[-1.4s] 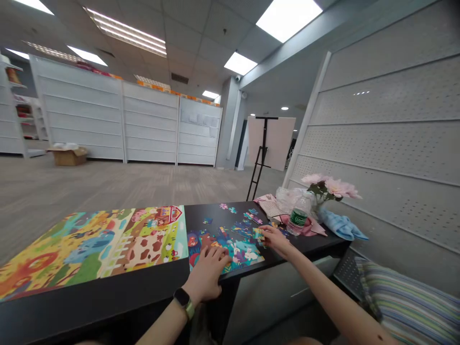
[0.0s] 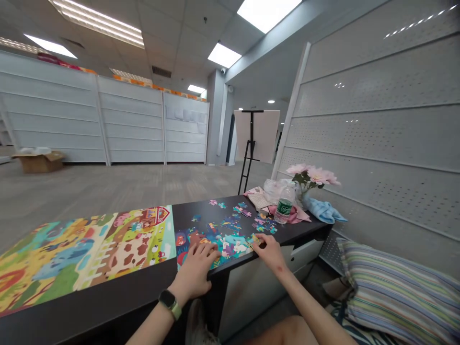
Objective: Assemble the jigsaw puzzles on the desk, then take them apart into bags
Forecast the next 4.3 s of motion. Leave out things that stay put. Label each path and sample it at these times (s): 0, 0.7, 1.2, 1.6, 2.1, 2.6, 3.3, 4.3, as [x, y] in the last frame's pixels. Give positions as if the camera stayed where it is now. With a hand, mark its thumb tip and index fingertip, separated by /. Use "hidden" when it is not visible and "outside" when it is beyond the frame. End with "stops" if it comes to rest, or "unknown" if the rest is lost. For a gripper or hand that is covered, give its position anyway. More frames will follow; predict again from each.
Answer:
teal and purple edge puzzle piece: hidden hidden hidden hidden [259, 218] [267, 245] [244, 233] [250, 233]
left hand: [207, 283]/[221, 258] [205, 283]/[221, 259] [208, 286]/[223, 259] [209, 284]/[221, 257] [231, 264]/[225, 252] [246, 251]/[247, 245] [241, 244]/[240, 232] [228, 233]/[231, 226]
right hand: [255, 242]/[255, 238] [258, 249]/[252, 243] [258, 249]/[252, 246] [255, 249]/[251, 244] [259, 224]/[255, 222] [275, 258]/[268, 245] [250, 234]/[247, 236] [256, 228]/[251, 232]

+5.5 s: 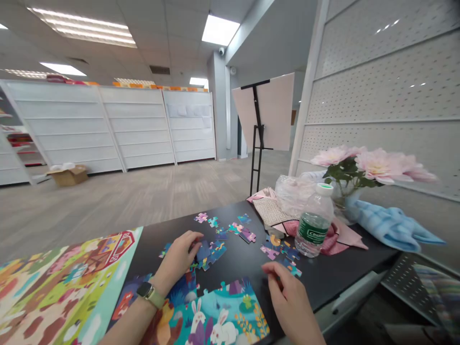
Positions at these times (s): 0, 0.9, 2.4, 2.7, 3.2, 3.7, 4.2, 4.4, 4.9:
purple puzzle piece with pink tab: [247, 235] [247, 235] [237, 256] [239, 261] [231, 260] [229, 258] [232, 267] stops
joined blue puzzle pieces: [210, 253] [213, 245] [186, 244] stops
left hand: [200, 242]/[204, 238] [206, 252]/[215, 243] [229, 258]/[234, 243] [236, 259]/[232, 246] [228, 268]/[236, 255] [225, 264]/[233, 252] [223, 263]/[244, 261] [227, 267]/[244, 263] [234, 277]/[244, 263]
right hand: [271, 273]/[262, 270] [294, 279]/[291, 266] [296, 279]/[287, 267] [293, 277]/[285, 266] stops

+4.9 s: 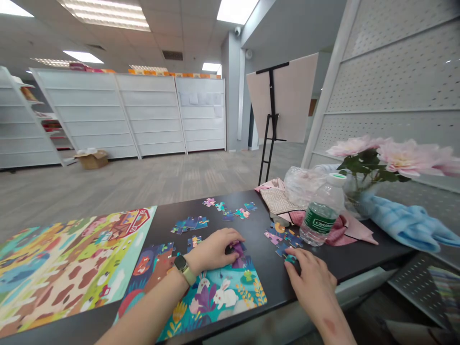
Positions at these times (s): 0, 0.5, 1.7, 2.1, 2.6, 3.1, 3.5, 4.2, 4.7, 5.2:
teal and peach puzzle piece: [241, 213] [241, 213] [245, 213] [243, 216] [236, 215] [227, 226] [224, 231] [217, 231] [217, 231] [218, 239]
left hand: [237, 255]/[247, 244] [239, 256]/[246, 257] [243, 222]/[246, 216] [244, 221]/[247, 212] [240, 219]/[240, 213] [222, 232]/[231, 231] [217, 238]/[231, 225] [216, 241]/[223, 226] [219, 225]/[219, 223] [218, 237]/[213, 237]
right hand: [292, 260]/[286, 253] [291, 261]/[285, 253] [249, 277]/[239, 271] [252, 276]/[241, 263] [251, 276]/[241, 262] [251, 278]/[242, 262] [250, 275]/[242, 259] [249, 274]/[241, 259] stops

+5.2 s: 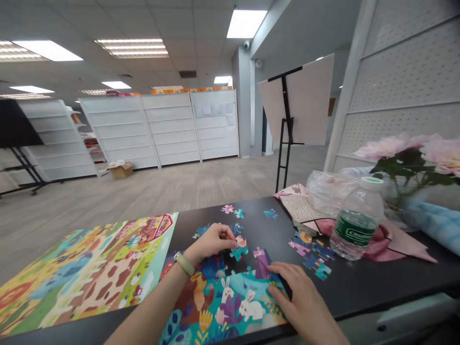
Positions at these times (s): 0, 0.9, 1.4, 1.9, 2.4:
teal and peach puzzle piece: [239, 247] [249, 258] stops
left hand: [240, 246]/[235, 245] [247, 263]/[253, 261] [241, 262]/[259, 267] [243, 265]/[254, 266] [233, 214]/[233, 207]

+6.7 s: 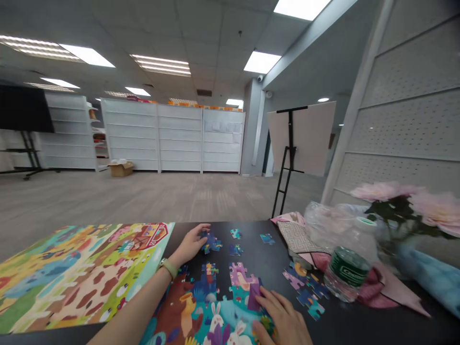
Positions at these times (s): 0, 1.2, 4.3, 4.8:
dark blue edge puzzle piece: [204, 240] [196, 242] [167, 255] [168, 257]
left hand: [206, 238]/[210, 227] [207, 232]/[204, 223] [167, 255]/[179, 248] [166, 261]/[178, 251]

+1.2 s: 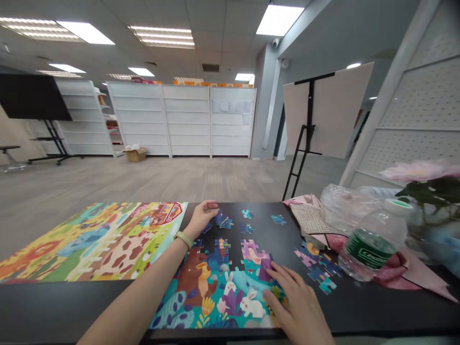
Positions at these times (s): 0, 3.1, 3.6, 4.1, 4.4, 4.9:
dark blue edge puzzle piece: [210, 220] [184, 231] [185, 233] [187, 232] [186, 232] hidden
left hand: [220, 212]/[217, 204] [184, 231]/[194, 225] [183, 236]/[193, 228] [184, 236]/[195, 228] [192, 231]/[199, 227] [230, 226]/[232, 215]

